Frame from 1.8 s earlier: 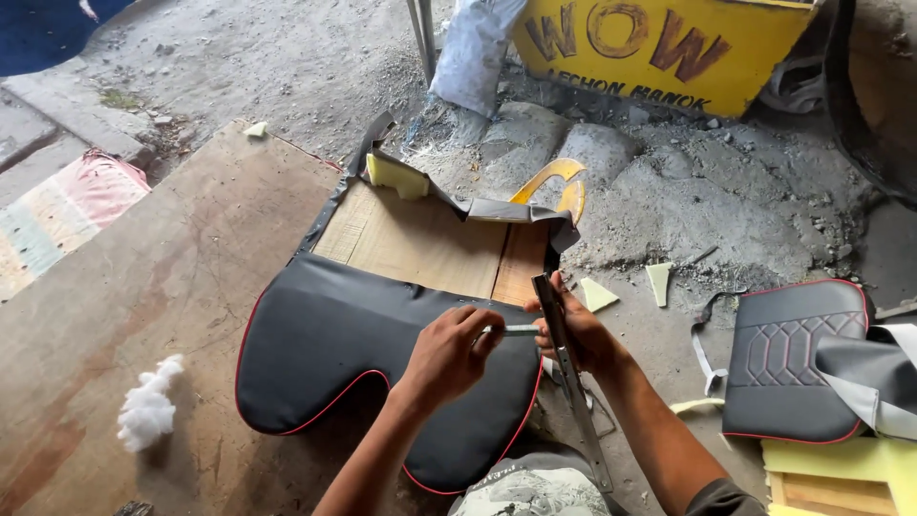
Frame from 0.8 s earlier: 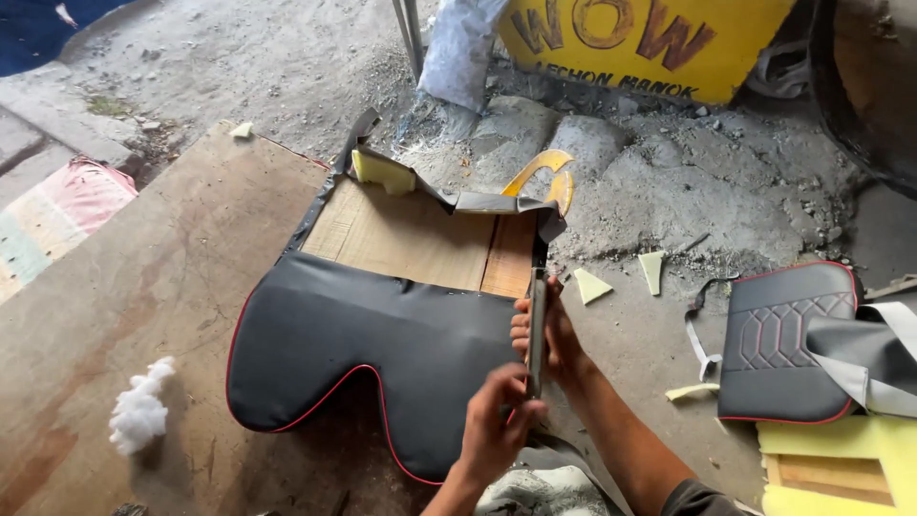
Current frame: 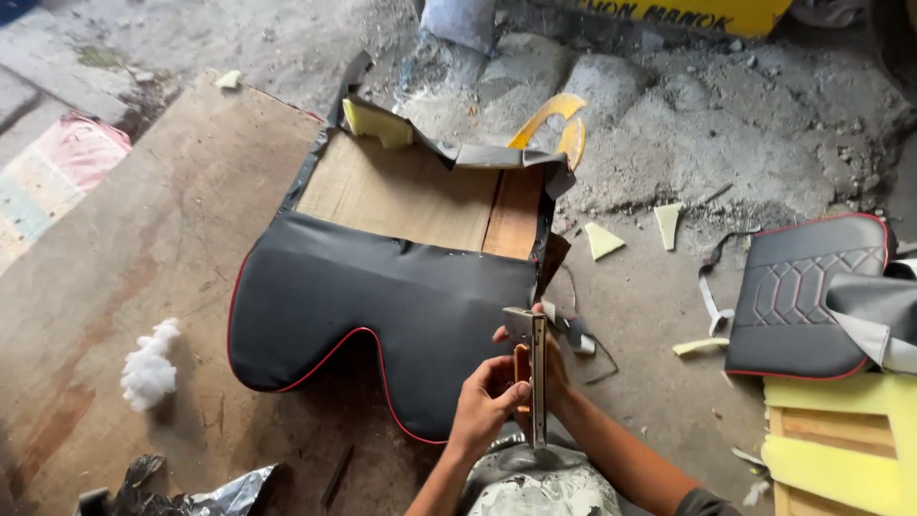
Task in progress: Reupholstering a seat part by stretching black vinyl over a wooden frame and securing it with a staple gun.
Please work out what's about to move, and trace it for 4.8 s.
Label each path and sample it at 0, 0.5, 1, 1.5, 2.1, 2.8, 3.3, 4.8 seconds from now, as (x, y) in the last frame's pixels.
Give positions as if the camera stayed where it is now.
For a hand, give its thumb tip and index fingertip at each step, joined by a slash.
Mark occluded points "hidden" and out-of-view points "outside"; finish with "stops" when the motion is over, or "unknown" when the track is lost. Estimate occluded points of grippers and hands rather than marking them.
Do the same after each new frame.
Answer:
wooden seat panel with black vinyl cover: (398, 261) (412, 246) (424, 230) (430, 228) (429, 233) (426, 235) (414, 249) (406, 254)
metal staple gun: (530, 373) (464, 346) (490, 296) (490, 293) (504, 290) (503, 289) (512, 330) (486, 289)
left hand: (531, 384)/(522, 364) (483, 318)/(472, 328) (512, 285)/(494, 287) (516, 271)/(498, 284) (534, 269)/(510, 281) (532, 272)/(523, 272) (527, 325)/(521, 320) (504, 272)/(485, 293)
right hand: (536, 314)/(503, 341) (528, 270)/(555, 253) (529, 260)/(543, 251) (539, 255)/(546, 247) (539, 254)/(541, 246) (544, 260)/(541, 249) (512, 267)/(517, 263) (523, 253)/(517, 241)

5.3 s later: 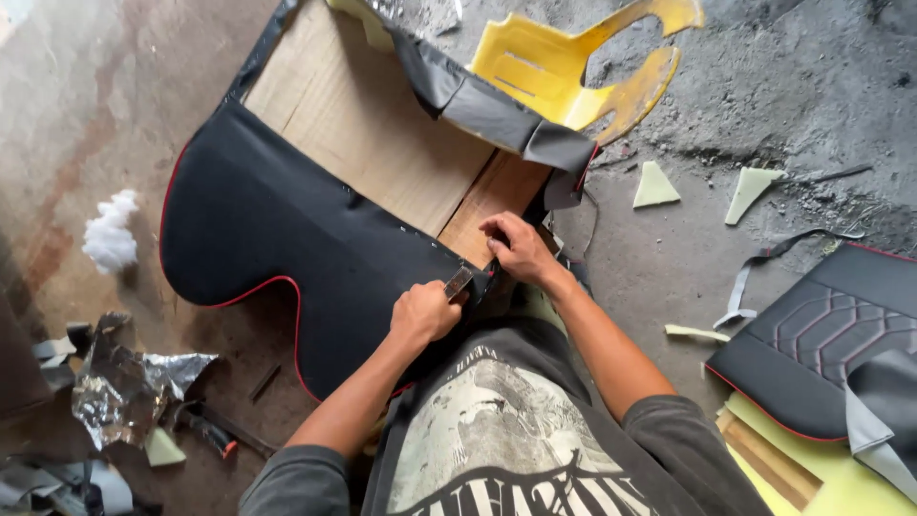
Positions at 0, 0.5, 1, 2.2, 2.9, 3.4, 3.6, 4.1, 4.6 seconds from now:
metal staple gun: (453, 290) (470, 285) (319, 316) (274, 359) stops
claw hammer with black handle: (205, 429) (205, 429) (205, 429) (312, 315) (436, 273) (424, 252) (371, 230) (364, 276) (461, 342)
left hand: (455, 300)/(443, 304) (470, 304)/(457, 304) (330, 335)/(317, 337) (312, 331)/(316, 312) (431, 281)/(436, 281) (423, 266)/(420, 256) (376, 247)/(370, 236) (366, 294)/(362, 281) (456, 357)/(458, 331)
right hand: (488, 242)/(482, 229) (491, 235)/(484, 220) (473, 258)/(475, 241) (467, 266)/(479, 249) (504, 271)/(518, 233) (497, 267)/(507, 233) (465, 265)/(475, 257) (454, 254)/(475, 246) (549, 228)/(546, 229)

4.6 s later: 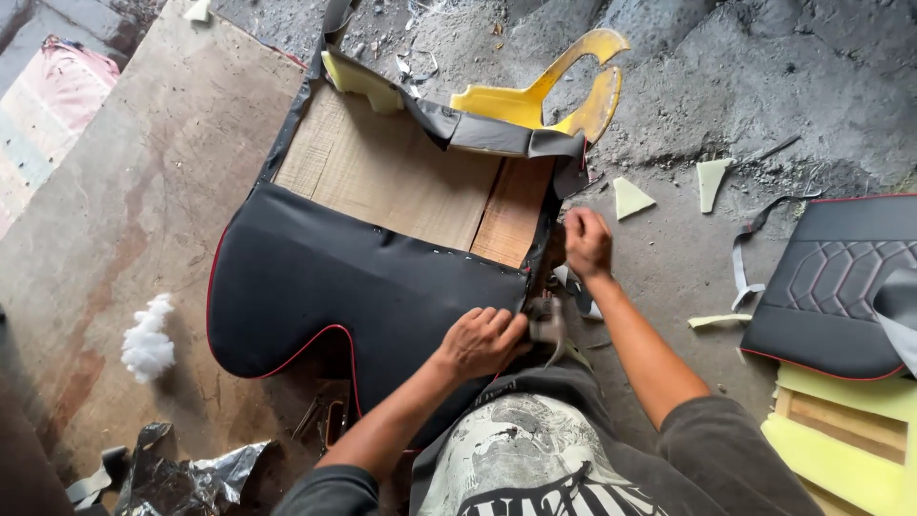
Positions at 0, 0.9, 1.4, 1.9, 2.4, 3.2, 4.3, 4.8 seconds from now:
claw hammer with black handle: (527, 327) (443, 265) (439, 295) (446, 258) (486, 279) (419, 305) (390, 361) (378, 368)
left hand: (526, 342)/(520, 319) (445, 275)/(441, 277) (443, 304)/(440, 303) (443, 273)/(458, 278) (486, 293)/(483, 297) (420, 317)/(428, 318) (391, 375)/(403, 371) (377, 385)/(393, 383)
right hand: (570, 212)/(567, 216) (491, 259)/(492, 259) (505, 269)/(502, 263) (522, 265)/(514, 255) (552, 285)/(551, 269) (494, 271)/(500, 265) (502, 267)/(504, 263) (498, 264)/(508, 263)

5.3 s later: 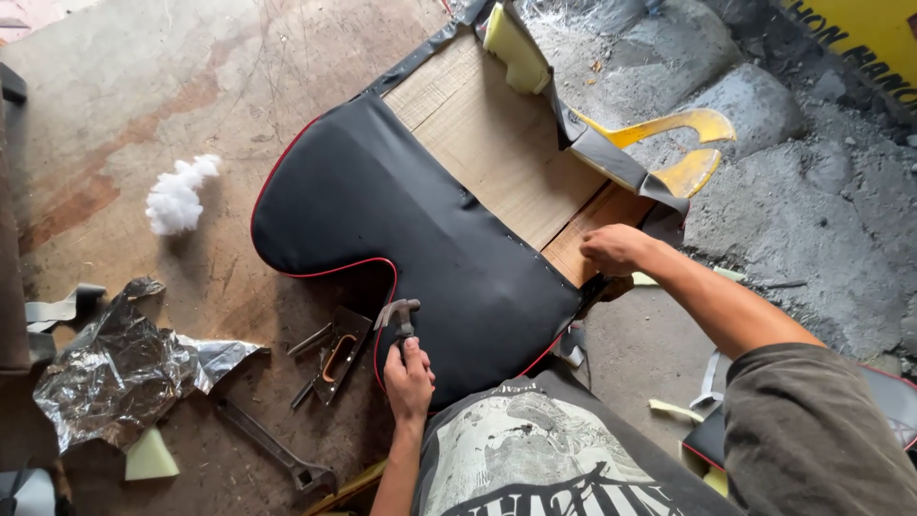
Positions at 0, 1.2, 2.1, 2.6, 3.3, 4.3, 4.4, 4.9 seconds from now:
metal staple gun: (341, 355) (336, 342) (426, 262) (450, 228) (484, 225) (502, 232) (499, 231) (364, 179)
claw hammer with black handle: (403, 328) (267, 368) stops
left hand: (408, 340)/(426, 348) (343, 347)/(314, 318) (458, 247)/(429, 273) (459, 247)/(451, 241) (491, 240)/(471, 236) (512, 242)/(489, 249) (500, 237)/(486, 247) (374, 194)/(359, 197)
right hand: (588, 260)/(597, 261) (518, 254)/(534, 238) (484, 233)/(501, 231) (496, 216)/(511, 216) (504, 212)/(507, 208) (515, 207)/(513, 199) (516, 206)/(514, 199) (520, 211)/(522, 194)

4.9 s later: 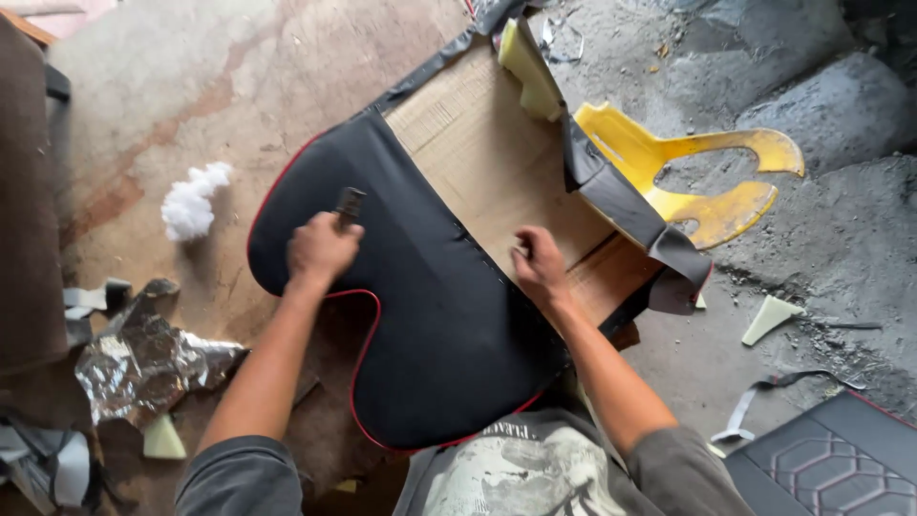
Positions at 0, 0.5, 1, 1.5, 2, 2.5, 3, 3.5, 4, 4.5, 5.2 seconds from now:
wooden seat panel with black vinyl cover: (458, 241) (465, 236) (507, 259) (534, 277) (513, 277) stops
metal staple gun: (347, 212) (273, 179) (293, 296) (345, 404) (347, 347) (344, 319) (372, 286) (388, 259) (414, 261) (438, 270) (460, 279)
left hand: (355, 230)/(342, 229) (287, 185)/(279, 198) (305, 302)/(294, 312) (362, 408)/(358, 417) (356, 367)/(343, 356) (352, 337)/(352, 328) (378, 299)/(372, 298) (383, 281)/(383, 277) (417, 275)/(403, 278) (440, 283)/(424, 283) (450, 294)/(442, 285)
right hand: (514, 250)/(516, 233) (556, 350)/(554, 350) (665, 316)/(663, 327) (692, 273)/(707, 287) (465, 273)/(481, 243) (427, 267)/(444, 257) (421, 245)/(436, 247) (421, 246)/(450, 239) (429, 236)/(451, 236) (446, 225)/(451, 207) (449, 221)/(456, 201)

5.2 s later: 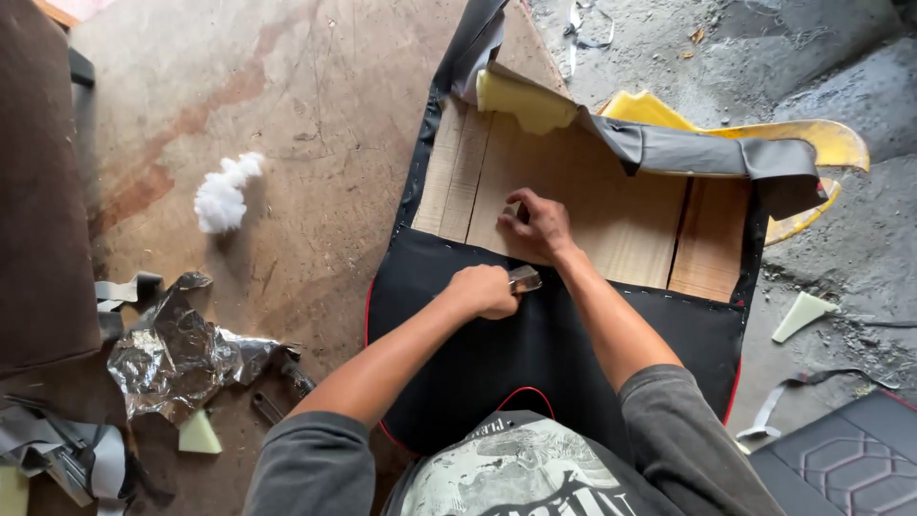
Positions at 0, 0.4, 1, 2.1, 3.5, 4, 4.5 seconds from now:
wooden seat panel with black vinyl cover: (566, 280) (566, 280) (566, 280) (566, 280) (537, 252) (451, 241) (441, 261)
metal staple gun: (519, 282) (509, 274) (405, 240) (330, 324) hidden hidden hidden
left hand: (512, 299)/(498, 288) (496, 291)/(486, 279) (407, 257)/(396, 255) (354, 370)/(339, 360) (350, 81)/(336, 89) (222, 368)/(199, 368) (335, 493)/(321, 488)
right hand: (502, 219)/(510, 199) (500, 217)/(509, 198) (494, 216)/(508, 199) (561, 245)/(569, 229) (765, 316)/(725, 313) (604, 67)/(604, 105) (544, 85)/(572, 88)

